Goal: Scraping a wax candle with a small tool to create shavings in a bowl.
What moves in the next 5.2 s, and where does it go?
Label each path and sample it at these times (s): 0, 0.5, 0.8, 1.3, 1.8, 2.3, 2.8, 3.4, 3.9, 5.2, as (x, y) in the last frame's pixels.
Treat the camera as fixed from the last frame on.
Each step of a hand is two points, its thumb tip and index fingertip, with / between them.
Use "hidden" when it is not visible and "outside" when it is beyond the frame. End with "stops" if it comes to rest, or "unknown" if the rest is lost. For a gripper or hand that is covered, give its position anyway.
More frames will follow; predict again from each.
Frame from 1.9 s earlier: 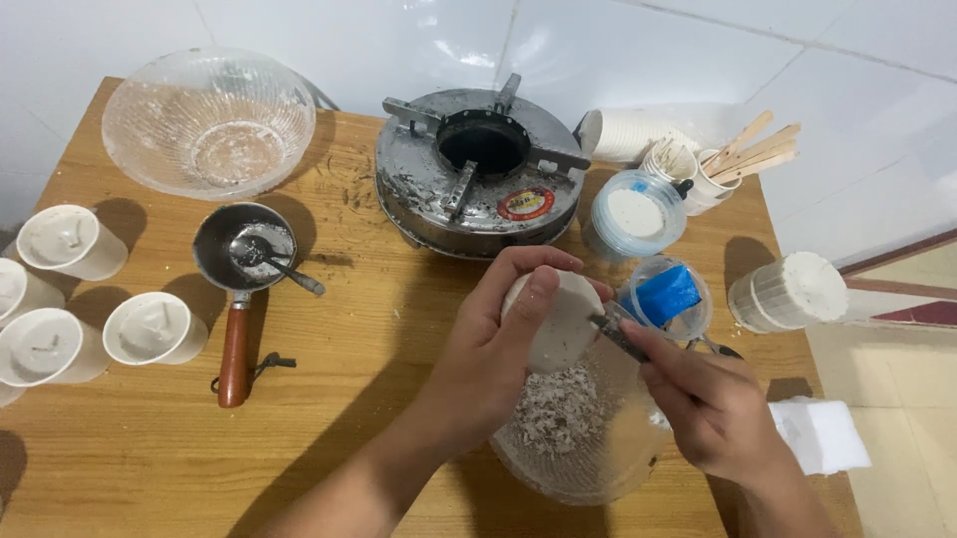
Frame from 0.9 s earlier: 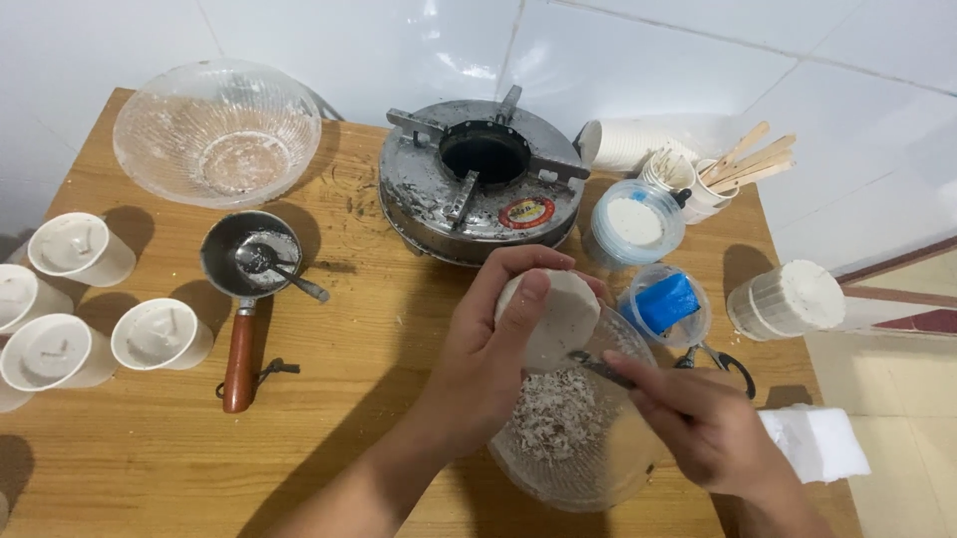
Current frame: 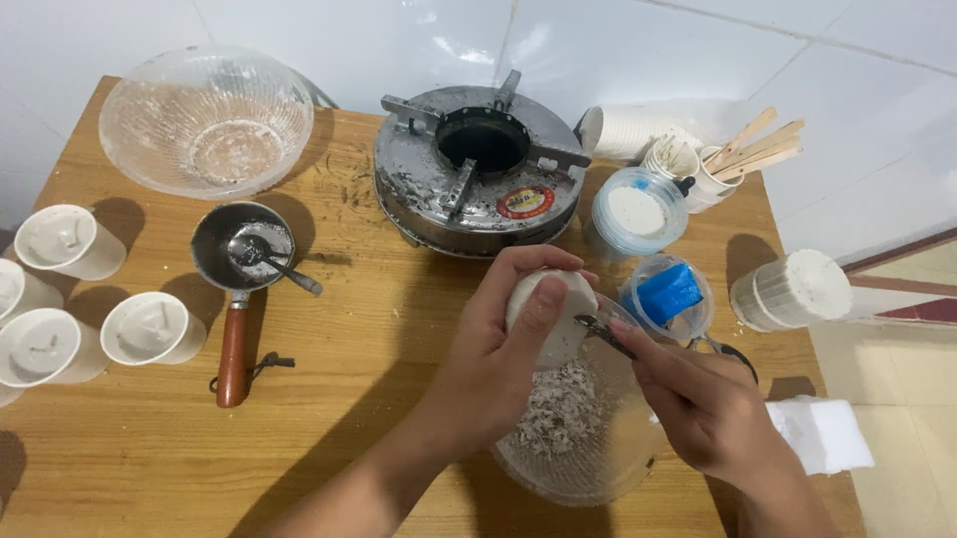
small metal scraping tool: (606, 335) (599, 346) (596, 353) (605, 353) (595, 364) (597, 362) (595, 365) (597, 363) (596, 365) (610, 358)
left hand: (559, 283)/(576, 267) (554, 283)/(575, 265) (552, 286)/(577, 269) (539, 277)/(569, 256) (547, 281)/(570, 259) stops
right hand: (641, 367)/(622, 328) (639, 379)/(612, 336) (637, 389)/(609, 344) (647, 386)/(621, 344) (638, 392)/(608, 353) (640, 391)/(612, 352) (640, 393)/(610, 354) (641, 393)/(614, 352) (639, 393)/(612, 352) (646, 391)/(624, 351)

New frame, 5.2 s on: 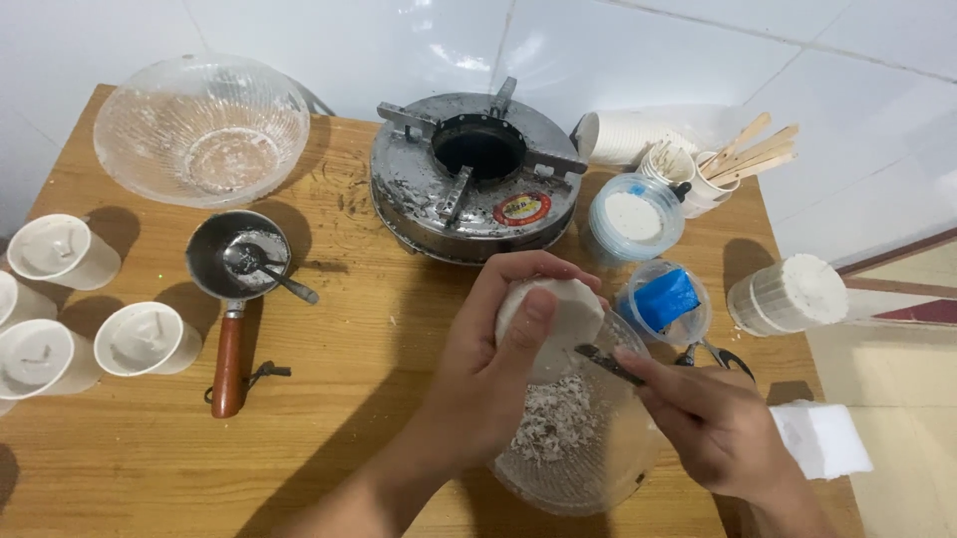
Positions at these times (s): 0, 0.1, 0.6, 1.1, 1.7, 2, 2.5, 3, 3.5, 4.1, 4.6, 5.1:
small metal scraping tool: (607, 363) (598, 371) (600, 366) (600, 359) (612, 345) (591, 364) (591, 358) (604, 332) (575, 354) (575, 358) (579, 352) (572, 363)
left hand: (543, 292)/(571, 275) (545, 292)/(572, 276) (545, 291)/(573, 276) (546, 284)/(571, 269) (554, 287)/(577, 275) (553, 285)/(576, 278) (550, 285)/(569, 276) (542, 280)/(562, 274) (534, 275)/(553, 271) stops
right hand: (644, 397)/(621, 356) (643, 399)/(618, 360) (638, 400)/(613, 361) (636, 391)/(611, 356) (649, 383)/(624, 346) (641, 386)/(613, 350) (635, 382)/(610, 343) (638, 378)/(608, 337) (626, 387)/(592, 344) (617, 398)/(577, 359) (624, 389)/(591, 347) (619, 399)/(584, 357)

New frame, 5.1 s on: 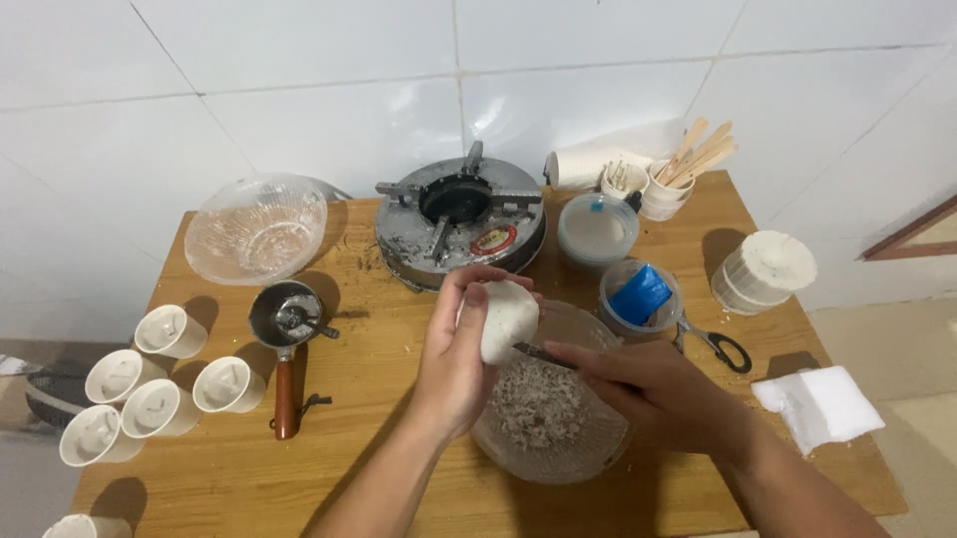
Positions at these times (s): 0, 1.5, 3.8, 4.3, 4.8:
white wax candle: (505, 320) (509, 323) (497, 261) (484, 258) (484, 260)
left hand: (481, 285)/(502, 278) (485, 291)/(504, 281) (518, 281)/(491, 232) (391, 254)/(413, 240) (450, 244)/(465, 213)

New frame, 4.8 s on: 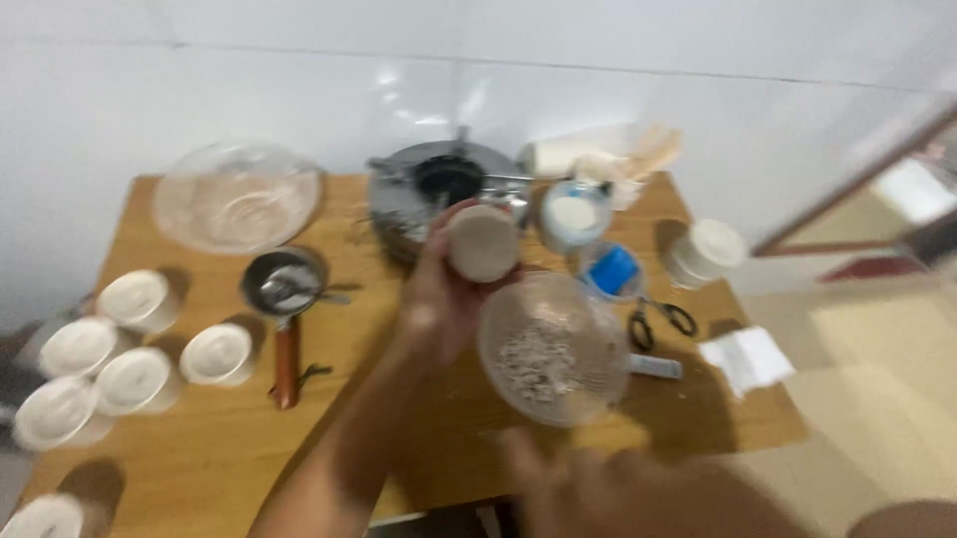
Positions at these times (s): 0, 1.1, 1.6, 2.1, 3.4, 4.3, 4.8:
white wax candle: (481, 242) (502, 249) (502, 248) (506, 239) (518, 274) (528, 281) (527, 283)
small metal scraping tool: hidden (606, 235) (592, 228) (579, 221) (563, 301) (570, 291) (566, 301)
left hand: (451, 226)/(463, 198) (521, 267)/(501, 207) (493, 235)/(494, 211) (499, 243)/(496, 210) (518, 268)/(516, 241) (532, 281)/(526, 240) (532, 283)/(526, 244)
right hand: (449, 423)/(432, 396) (574, 242)/(558, 220) unknown

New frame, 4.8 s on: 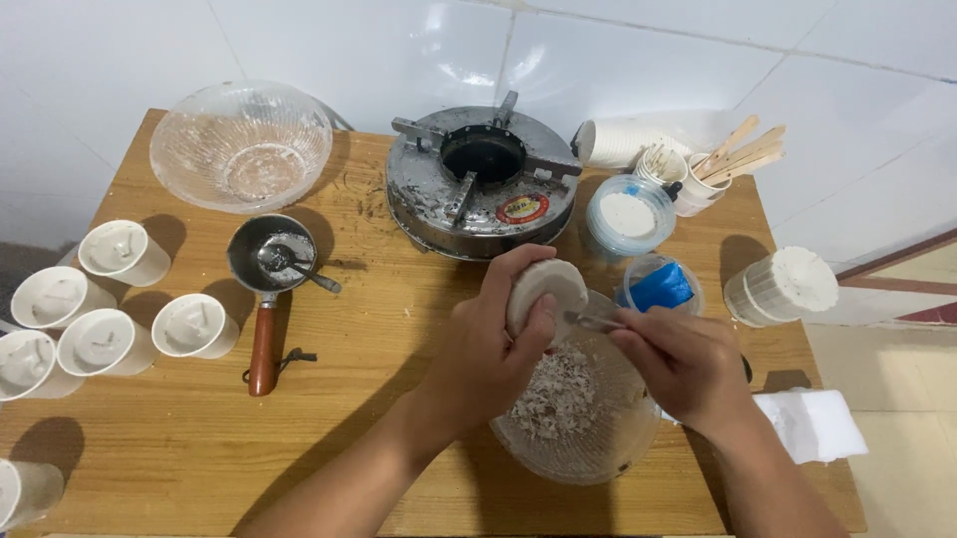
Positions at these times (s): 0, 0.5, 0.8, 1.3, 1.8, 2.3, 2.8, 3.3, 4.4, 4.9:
white wax candle: (547, 300) (547, 300) (542, 300) (545, 302) (544, 305) (540, 318) (540, 330) (539, 325) (542, 326) (546, 334)
small metal scraping tool: (595, 321) (603, 315) (603, 331) (606, 335) (608, 333) (593, 343) (595, 355) stops
left hand: (553, 303)/(555, 250) (548, 302)/(555, 251) (542, 288)/(538, 256) (551, 288)/(547, 259) (559, 295)/(551, 261) (547, 291)/(557, 276) (545, 292)/(564, 285) (541, 286)/(559, 285) (552, 289)/(570, 290) (554, 294)/(573, 293)
right hand: (613, 327)/(606, 315) (619, 320)/(611, 309) (623, 331)/(605, 320) (631, 333)/(611, 319) (632, 337)/(617, 325) (614, 352)/(603, 338) (613, 354)/(594, 338) (610, 359)/(596, 344) (611, 353)/(595, 336) (611, 354)/(595, 335)

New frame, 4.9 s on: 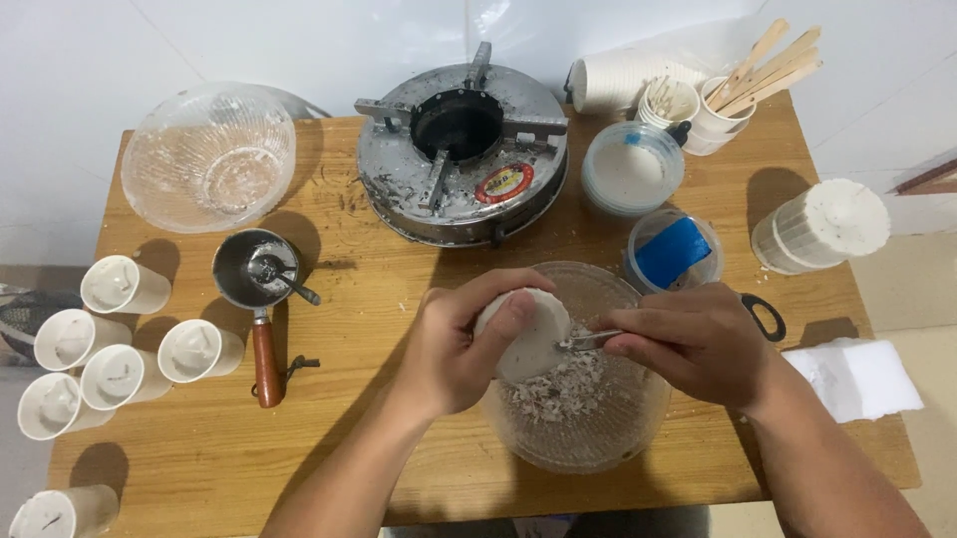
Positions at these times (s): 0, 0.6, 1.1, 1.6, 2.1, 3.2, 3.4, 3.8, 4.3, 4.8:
white wax candle: (523, 335) (526, 355) (523, 350) (524, 355) (523, 365) (522, 382) (523, 383) (523, 386) (524, 385) (507, 275)
small metal scraping tool: (588, 341) (590, 344) (586, 357) (584, 357) (584, 354) (583, 361) (586, 360) (585, 361) (602, 350) (623, 274)
left hand: (526, 292)/(552, 284) (533, 317)/(562, 319) (528, 301)/(557, 305) (533, 307)/(565, 313) (525, 309)/(567, 323) (532, 319)/(579, 345) (535, 320)/(579, 349) (536, 322)/(575, 359) (510, 307)/(569, 349) (459, 238)/(501, 218)
right hand: (608, 337)/(590, 318) (611, 336)/(592, 318) (606, 350)/(586, 331) (607, 349)/(590, 331) (605, 345)/(589, 330) (603, 356)/(586, 339) (600, 357)/(583, 337) (601, 358)/(587, 340) (618, 346)/(598, 332) (656, 281)/(626, 276)

